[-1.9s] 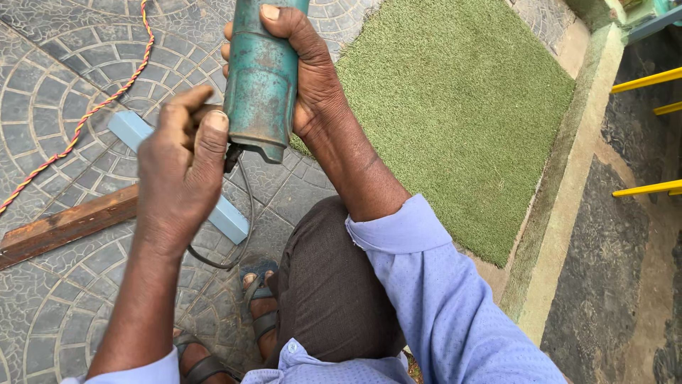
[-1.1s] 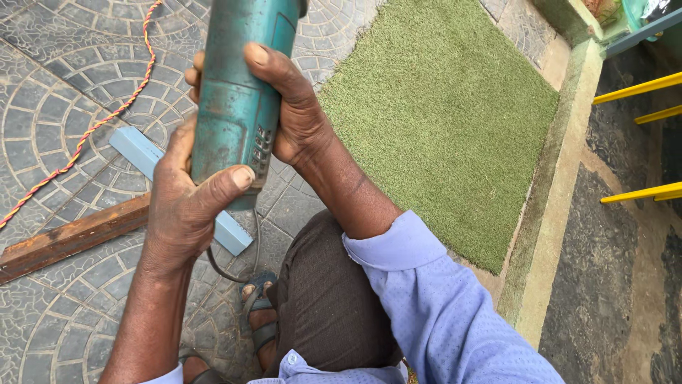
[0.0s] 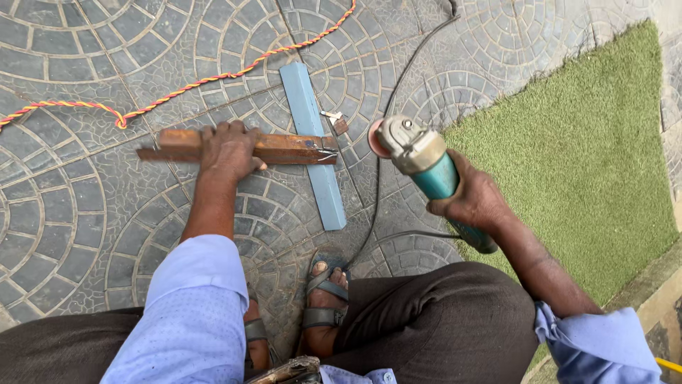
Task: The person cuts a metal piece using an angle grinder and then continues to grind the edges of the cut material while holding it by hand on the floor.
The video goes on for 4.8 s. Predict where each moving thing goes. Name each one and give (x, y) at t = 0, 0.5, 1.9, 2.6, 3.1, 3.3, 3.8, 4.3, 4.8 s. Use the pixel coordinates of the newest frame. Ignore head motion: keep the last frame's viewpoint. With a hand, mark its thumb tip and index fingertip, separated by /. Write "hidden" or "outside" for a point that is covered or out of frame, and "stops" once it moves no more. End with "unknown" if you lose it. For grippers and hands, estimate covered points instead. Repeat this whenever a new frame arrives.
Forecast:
teal angle grinder: (432, 174) (418, 172) (403, 164) (408, 158) (417, 161) (409, 154) (404, 141) stops
rusty angle iron: (243, 148) (268, 152) (260, 154) stops
left hand: (263, 170)/(258, 132) (277, 175)/(268, 142) (274, 178)/(260, 130) (427, 188)/(423, 172) (441, 164)/(434, 160) (432, 159)/(418, 155) (428, 142)/(419, 138) (423, 142)/(395, 148) (425, 138)/(396, 146)
right hand: (430, 209)/(449, 148) (424, 206)/(432, 156) (407, 198)/(417, 145) (416, 197)/(427, 140) (421, 196)/(433, 146) (418, 189)/(422, 140) (414, 174)/(415, 125) (410, 167)/(413, 123) (410, 170)/(416, 125)

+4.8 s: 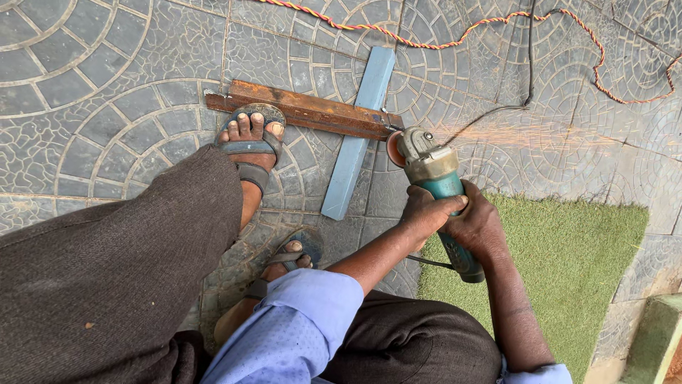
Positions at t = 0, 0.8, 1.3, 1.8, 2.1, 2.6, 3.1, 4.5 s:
teal angle grinder: (438, 190) (436, 185) (509, 193) (570, 273) (564, 271) (541, 263) (532, 241) (493, 296)
left hand: (464, 199)/(425, 192) (459, 194)/(429, 190) (507, 247)/(482, 192) (573, 355)/(549, 235) (546, 329)/(556, 245) (498, 304)/(531, 257) (494, 277)/(529, 235) (471, 318)/(488, 275)
right hand: (434, 219)/(458, 183) (432, 212)/(452, 182) (493, 214)/(501, 203) (556, 250)/(556, 229) (550, 248)/(546, 225) (540, 236)/(531, 214) (545, 216)/(535, 194) unknown

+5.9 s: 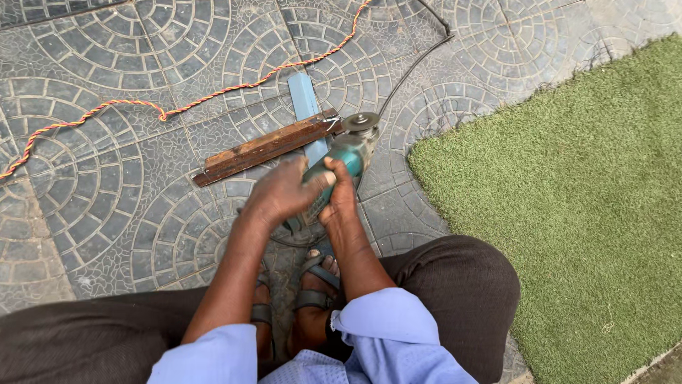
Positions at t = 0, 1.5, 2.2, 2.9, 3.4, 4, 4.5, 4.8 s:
teal angle grinder: (339, 171) (328, 160) (320, 167) (351, 165) (443, 123) (588, 54) (495, 78) (489, 81)
rusty angle iron: (269, 147) (269, 147) (273, 145) (269, 153) (269, 153) (269, 153) (286, 156) (288, 147)
left hand: (328, 177)/(307, 170) (317, 196)/(293, 161) (299, 135)/(283, 152) (301, 159)/(292, 164) (392, 202)/(392, 168) (371, 166)/(355, 147) (306, 171)/(289, 145) (296, 161)/(295, 146)
right hand: (331, 159)/(320, 160) (317, 161)/(308, 165) (313, 157)/(311, 161) (349, 157)/(346, 158) (434, 137)/(411, 119) (522, 79)/(599, 34) (459, 108)/(499, 76) (456, 106)/(494, 76)

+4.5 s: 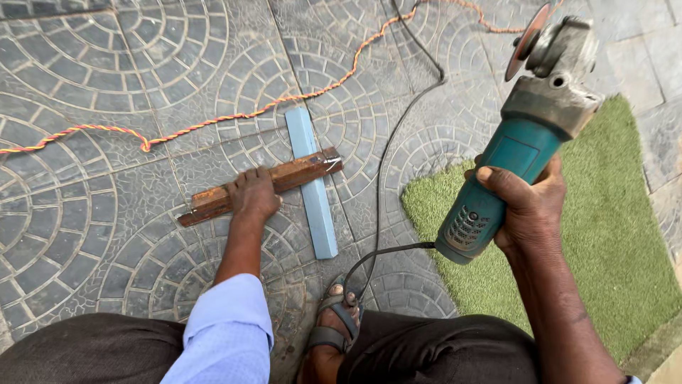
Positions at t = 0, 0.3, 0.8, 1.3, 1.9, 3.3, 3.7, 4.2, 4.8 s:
teal angle grinder: (520, 144) (507, 142) (489, 154) (485, 147) (422, 174) (397, 179) stops
rusty angle iron: (262, 186) (264, 175) (260, 163) (251, 164) (247, 175) (256, 144) stops
left hand: (281, 200)/(262, 170) (269, 188)/(268, 170) (326, 179)/(306, 158) (443, 226)/(416, 179) (265, 171)/(258, 170) (278, 155)/(263, 148) (276, 155)/(260, 149) (276, 153)/(267, 148) (279, 155)/(261, 144)
right hand: (485, 171)/(519, 139) (475, 164)/(506, 135) (470, 174)/(466, 153) (453, 163)/(455, 147) (413, 201)/(431, 159) (405, 201)/(402, 170) (410, 203)/(405, 170) (413, 199)/(407, 167) (408, 204)/(407, 172)

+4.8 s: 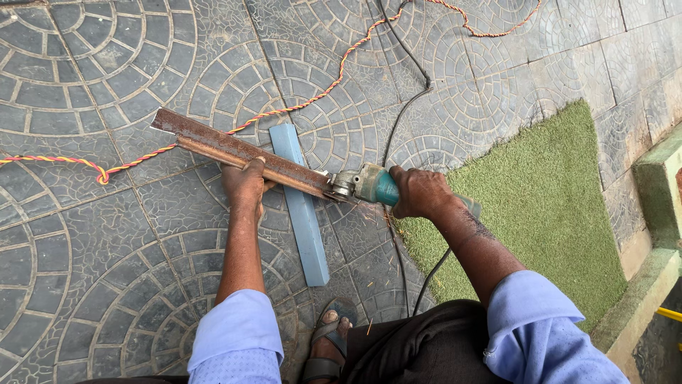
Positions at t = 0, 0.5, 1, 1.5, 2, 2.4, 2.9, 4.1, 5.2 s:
teal angle grinder: (386, 188) (385, 187) (384, 187) (382, 186) (387, 185) (411, 191) (392, 187) (383, 186) (433, 181)
rusty angle iron: (245, 157) (245, 156) (245, 156) (247, 156) (252, 157) (248, 177) (244, 170) (248, 165) (251, 166)
left hand: (260, 164)/(237, 152) (261, 163)/(238, 152) (261, 163)/(238, 152) (262, 163)/(240, 152) (264, 164)/(240, 153) (251, 173)/(237, 166) (251, 170)/(237, 167) (256, 170)/(234, 162) (277, 171)/(278, 192)
right hand: (400, 212)/(397, 178) (397, 213)/(397, 179) (397, 212)/(397, 178) (397, 211)/(397, 180) (403, 210)/(401, 178) (426, 213)/(425, 184) (407, 211)/(405, 177) (398, 209)/(396, 174) (424, 207)/(441, 165)

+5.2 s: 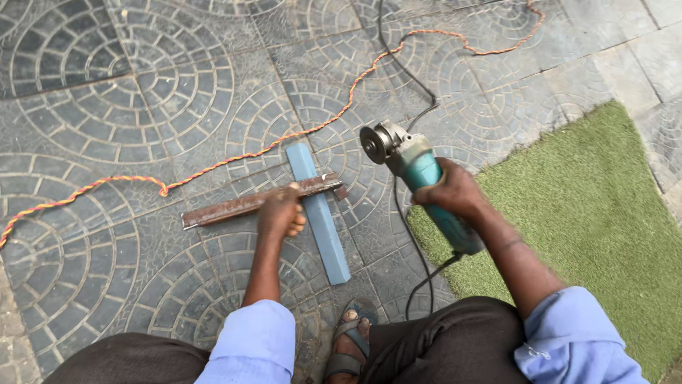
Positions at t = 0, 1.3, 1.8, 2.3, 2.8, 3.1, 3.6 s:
teal angle grinder: (424, 179) (449, 104) (408, 122) (367, 137) (414, 106) (438, 130) (452, 244)
left hand: (296, 188)/(300, 207) (410, 203)/(458, 149) (433, 188)/(402, 135) (384, 181)/(364, 157) (408, 196)/(380, 136) (379, 167)/(365, 132) (337, 145)/(328, 123)
right hand: (416, 201)/(432, 166) (446, 96)/(419, 93) (412, 104)/(408, 71) (364, 97)/(402, 68) (396, 118)/(419, 92) (421, 160)/(461, 125) (440, 249)/(458, 246)

